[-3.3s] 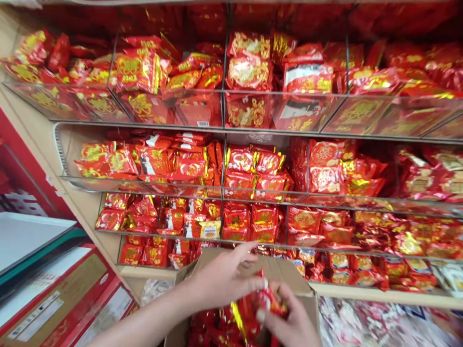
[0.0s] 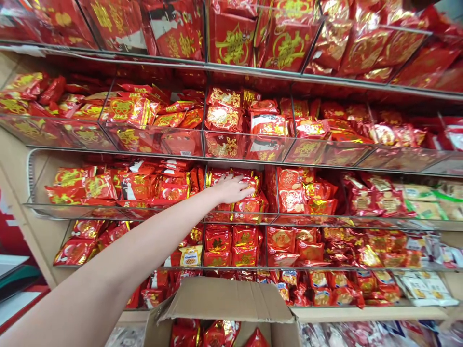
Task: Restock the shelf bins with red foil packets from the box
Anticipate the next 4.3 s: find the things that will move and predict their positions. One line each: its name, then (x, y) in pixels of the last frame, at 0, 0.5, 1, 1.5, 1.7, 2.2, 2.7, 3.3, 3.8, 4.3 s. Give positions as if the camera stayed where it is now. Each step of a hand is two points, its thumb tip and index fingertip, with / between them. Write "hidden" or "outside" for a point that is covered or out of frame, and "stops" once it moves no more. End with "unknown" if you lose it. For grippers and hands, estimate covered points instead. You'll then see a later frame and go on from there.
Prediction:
red foil packet with gold edge: hidden hidden outside (236, 306) (236, 301) (262, 284) (286, 221) (278, 189) (281, 186) (284, 182)
left hand: (256, 191)/(251, 186) (245, 344)/(253, 345) (222, 330)/(230, 316) (225, 301)/(227, 290) (224, 305)/(224, 298) (224, 301)/(240, 291) (268, 179)/(267, 176) (258, 183)/(259, 179) stops

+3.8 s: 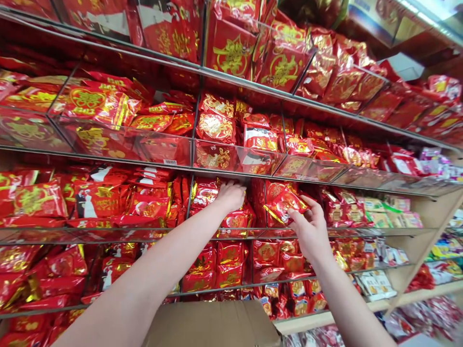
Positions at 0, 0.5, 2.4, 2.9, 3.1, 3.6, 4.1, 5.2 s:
left hand: (244, 193)/(247, 191) (245, 194)/(247, 192) (262, 227)/(272, 230) outside/(206, 342) unknown

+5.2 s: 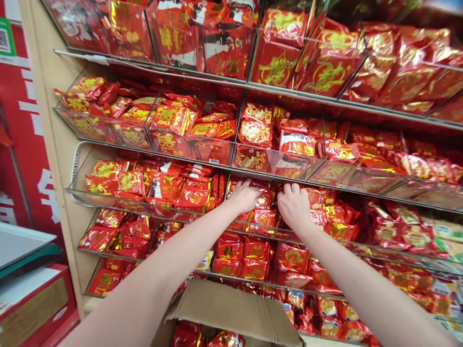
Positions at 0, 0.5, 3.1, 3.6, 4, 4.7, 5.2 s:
red foil packet with gold edge: hidden hidden hidden hidden hidden (286, 289) (307, 287)
left hand: (258, 197)/(262, 196) (259, 198)/(260, 199) (258, 197)/(259, 199) (258, 198)/(258, 200) (258, 197)/(260, 198) (261, 195)/(262, 196) (285, 223)/(293, 211)

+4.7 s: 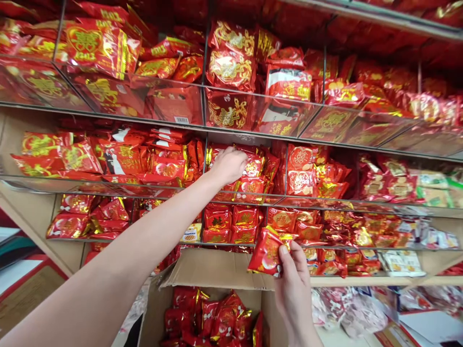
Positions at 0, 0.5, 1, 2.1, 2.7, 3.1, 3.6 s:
red foil packet with gold edge: (270, 253) (291, 248) (265, 249) (265, 258) (289, 182) hidden hidden
left hand: (244, 162)/(246, 164) (269, 189)/(278, 175) (262, 255)/(265, 244) (251, 243)/(245, 241) (252, 164)/(252, 156) (248, 172)/(244, 163) (244, 178)/(241, 164)
right hand: (285, 247)/(287, 243) (310, 250)/(310, 251) (287, 239)/(279, 241) (273, 270)/(288, 242) (293, 194)/(295, 178) (259, 165)/(265, 161) (264, 163)/(263, 168)

